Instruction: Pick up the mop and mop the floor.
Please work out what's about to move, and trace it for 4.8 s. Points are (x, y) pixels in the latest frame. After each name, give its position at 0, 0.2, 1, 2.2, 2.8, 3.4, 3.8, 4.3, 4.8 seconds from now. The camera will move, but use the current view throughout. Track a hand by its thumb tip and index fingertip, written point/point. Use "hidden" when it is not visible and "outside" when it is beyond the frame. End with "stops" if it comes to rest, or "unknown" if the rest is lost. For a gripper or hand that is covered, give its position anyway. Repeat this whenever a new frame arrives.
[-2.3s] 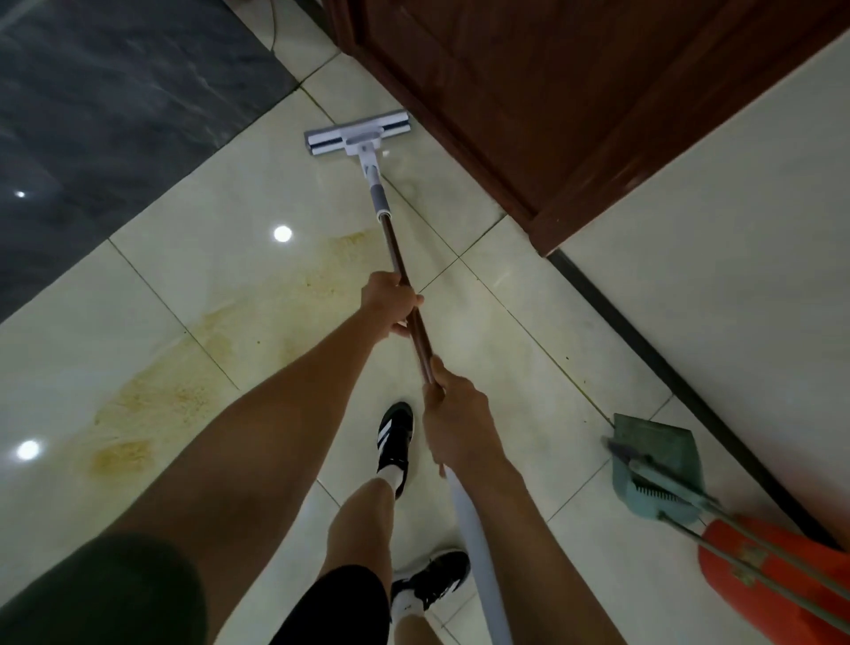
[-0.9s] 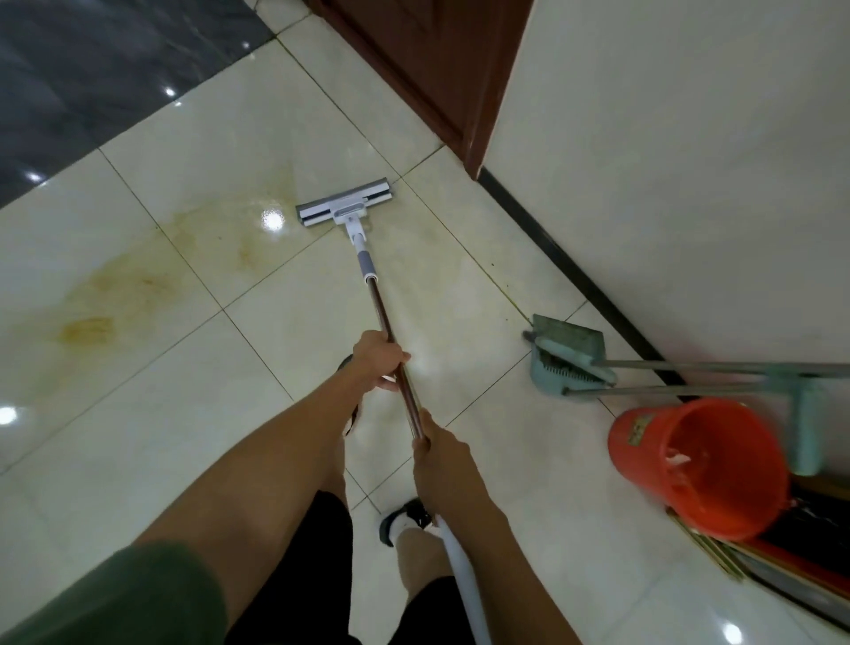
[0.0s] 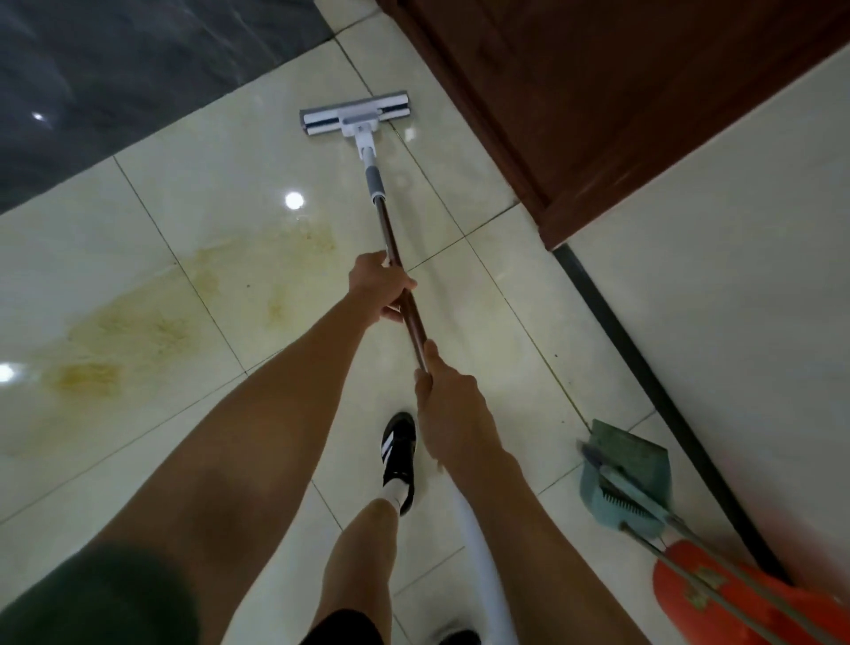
white flat mop with metal handle: (392, 245) (390, 254) outside (166, 303) (293, 607) outside (196, 478) (63, 316) (235, 393)
left hand: (413, 291)/(386, 257) (412, 302)/(387, 265) outside/(465, 642) (214, 339)/(206, 312) (332, 609)/(331, 605) outside (248, 490)/(232, 462) (138, 343)/(135, 341) (299, 398)/(295, 401)
right hand: (423, 365)/(433, 333) (419, 379)/(428, 346) outside (185, 432)/(199, 382) outside outside (264, 621)/(258, 559) (164, 438)/(138, 371) (377, 483)/(318, 426)

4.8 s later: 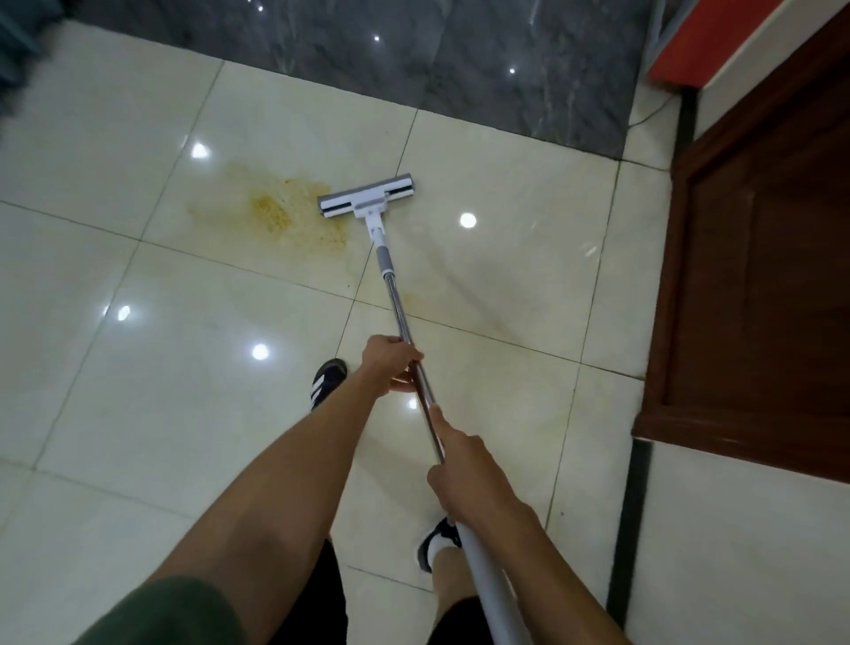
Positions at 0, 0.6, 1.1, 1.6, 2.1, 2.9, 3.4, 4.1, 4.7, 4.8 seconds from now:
white flat mop with metal handle: (402, 324) (410, 380) (321, 240) (253, 140) (300, 210) (345, 324) (169, 174) (98, 150) (261, 383) (270, 406)
left hand: (421, 362)/(414, 361) (435, 415)/(428, 413) (345, 272)/(341, 271) (285, 183)/(284, 187) (330, 254)/(331, 256) (375, 354)/(373, 354) (215, 209)/(217, 214) (159, 196)/(159, 201) (313, 408)/(308, 410) (320, 427)/(318, 429)
right hand: (440, 465)/(436, 394) (491, 540)/(462, 458) (365, 338)/(350, 283) (271, 211)/(277, 175) (336, 309)/(347, 269) (429, 438)/(409, 379) (208, 238)/(205, 204) (136, 220)/(135, 185) (352, 508)/(326, 442) (362, 538)/(336, 466)

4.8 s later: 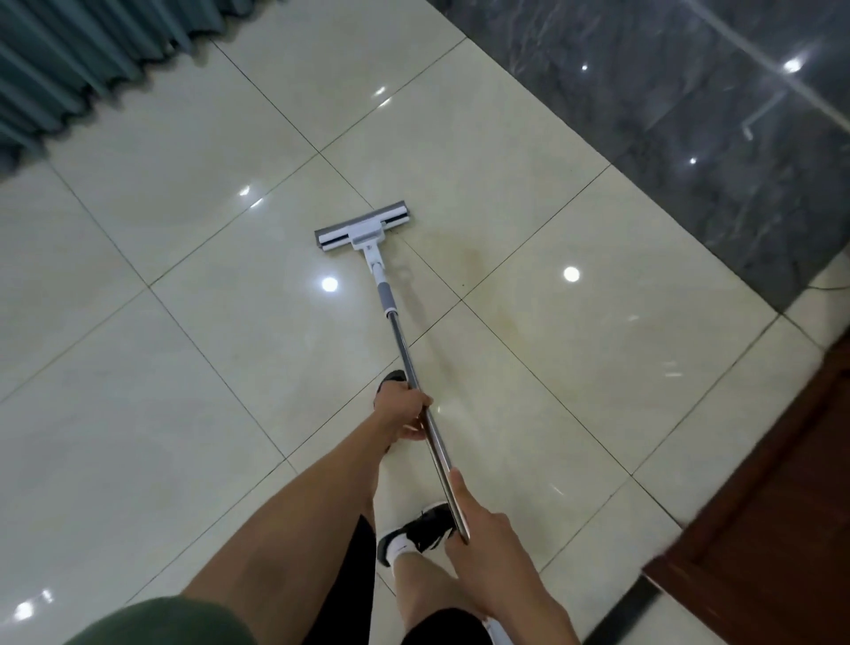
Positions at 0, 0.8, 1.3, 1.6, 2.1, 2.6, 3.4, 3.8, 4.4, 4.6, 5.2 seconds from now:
white flat mop with metal handle: (409, 368) (308, 182) (301, 129) (315, 214) (308, 444) (330, 410) (399, 210) (309, 341) (202, 505) (240, 469) (456, 313)
left hand: (426, 405)/(423, 405) (332, 224)/(329, 228) (324, 180)/(323, 181) (332, 261)/(328, 263) (313, 485)/(312, 485) (327, 445)/(329, 442) (393, 250)/(391, 252) (314, 369)/(307, 370) (208, 508)/(216, 501) (238, 478)/(243, 472) (437, 338)/(432, 335)
right hand: (452, 528)/(452, 455) (314, 257)/(331, 231) (303, 198)/(318, 181) (292, 310)/(315, 279) (201, 616)/(251, 581) (229, 547)/(281, 519) (324, 282)/(358, 274) (184, 426)/(234, 414) (6, 606)/(73, 592) (64, 549)/(123, 541) (347, 355)/(383, 357)

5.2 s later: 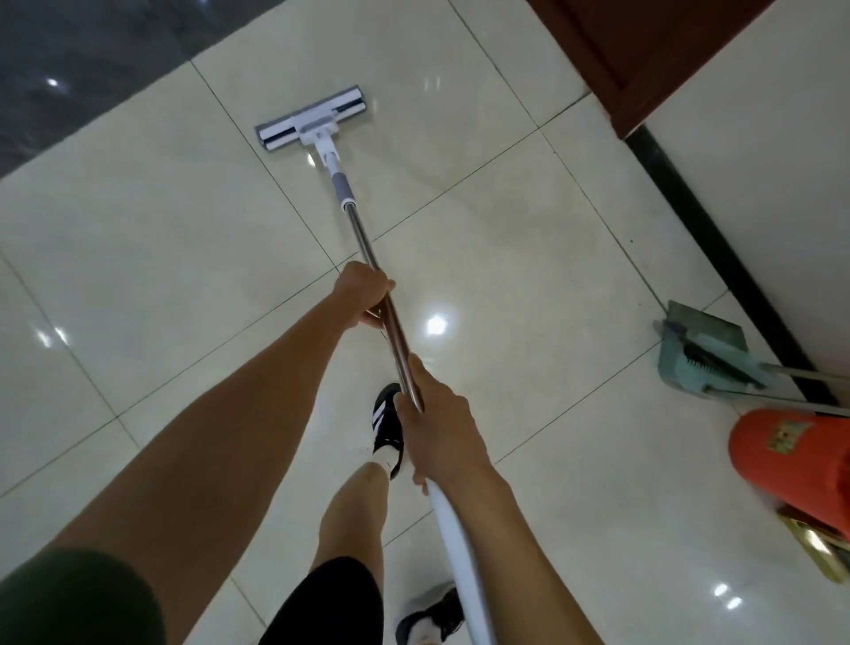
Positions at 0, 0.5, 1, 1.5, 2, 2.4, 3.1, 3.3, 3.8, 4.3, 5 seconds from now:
white flat mop with metal handle: (367, 253) (439, 388) (540, 605) (519, 402) (519, 152) (528, 260) (582, 508) (594, 451) (644, 169) (687, 209) (823, 536)
left hand: (390, 286)/(386, 291) (454, 417)/(445, 418) (535, 605)/(523, 595) (510, 415)/(506, 415) (512, 201)/(508, 201) (519, 301)/(512, 302) (563, 523)/(553, 519) (575, 471)/(568, 471) (624, 219)/(615, 221) (665, 267)/(656, 266) (780, 558)/(759, 547)
right hand: (406, 392)/(413, 348) (471, 586)/(484, 528) outside (518, 566)/(534, 518) (517, 266)/(534, 243) (522, 408)/(541, 374) outside (595, 642)/(604, 586) (658, 288)/(661, 266) (725, 351)/(726, 325) outside

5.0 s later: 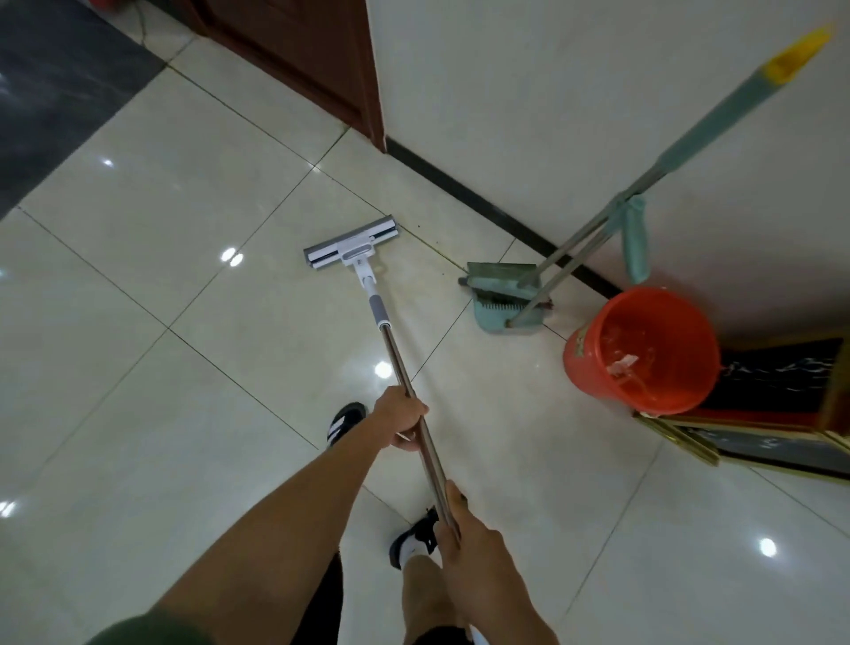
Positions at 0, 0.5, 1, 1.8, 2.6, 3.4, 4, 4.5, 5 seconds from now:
white flat mop with metal handle: (401, 374) (370, 287) (365, 258) (521, 505) (366, 325) (365, 411) (396, 478) (218, 363) (161, 369)
left hand: (424, 413)/(417, 412) (389, 319)/(386, 321) (387, 292)/(384, 293) (533, 522)/(526, 519) (391, 347)/(389, 349) (391, 419)/(390, 422) (429, 475)/(427, 478) (259, 367)/(255, 371) (216, 379)/(215, 382)
right hand: (437, 515)/(448, 470) (397, 377)/(406, 350) (396, 341)/(408, 318) outside/(602, 617) (400, 417)/(414, 406) (430, 514)/(422, 481) (504, 594)/(486, 538) (278, 427)/(273, 394) (217, 441)/(217, 403)

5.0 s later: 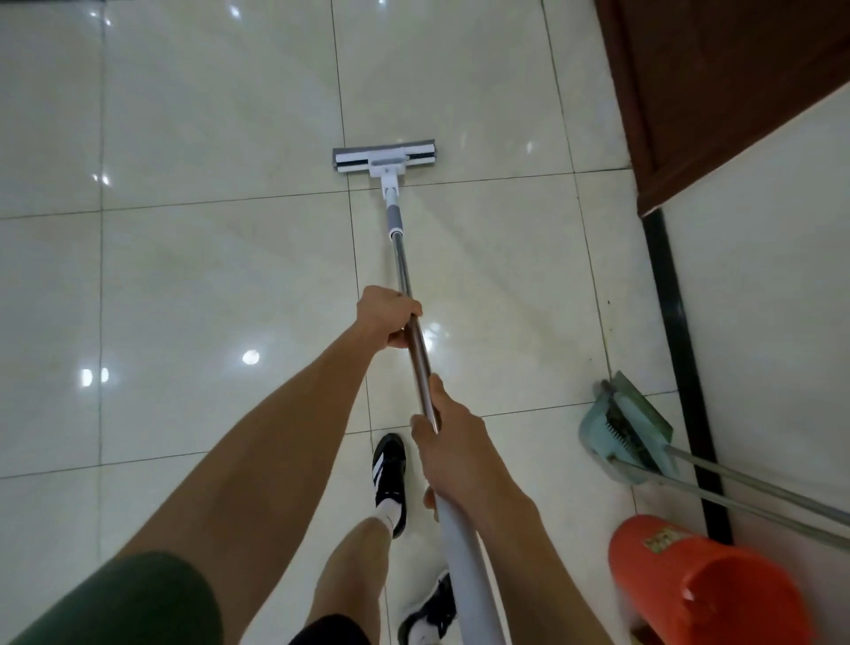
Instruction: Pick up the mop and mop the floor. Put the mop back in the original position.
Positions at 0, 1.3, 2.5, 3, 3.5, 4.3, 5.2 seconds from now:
white flat mop with metal handle: (404, 279) (270, 252) (318, 370) (452, 411) (542, 326) (717, 316) outside
left hand: (418, 318)/(411, 317) (303, 282)/(299, 283) (357, 399)/(365, 408) (439, 405)/(436, 375) (509, 332)/(502, 322) (628, 324)/(621, 307) outside
right hand: (419, 409)/(435, 366) (294, 355)/(307, 313) (403, 533)/(410, 493) (546, 540)/(536, 505) (625, 380)/(622, 356) outside outside

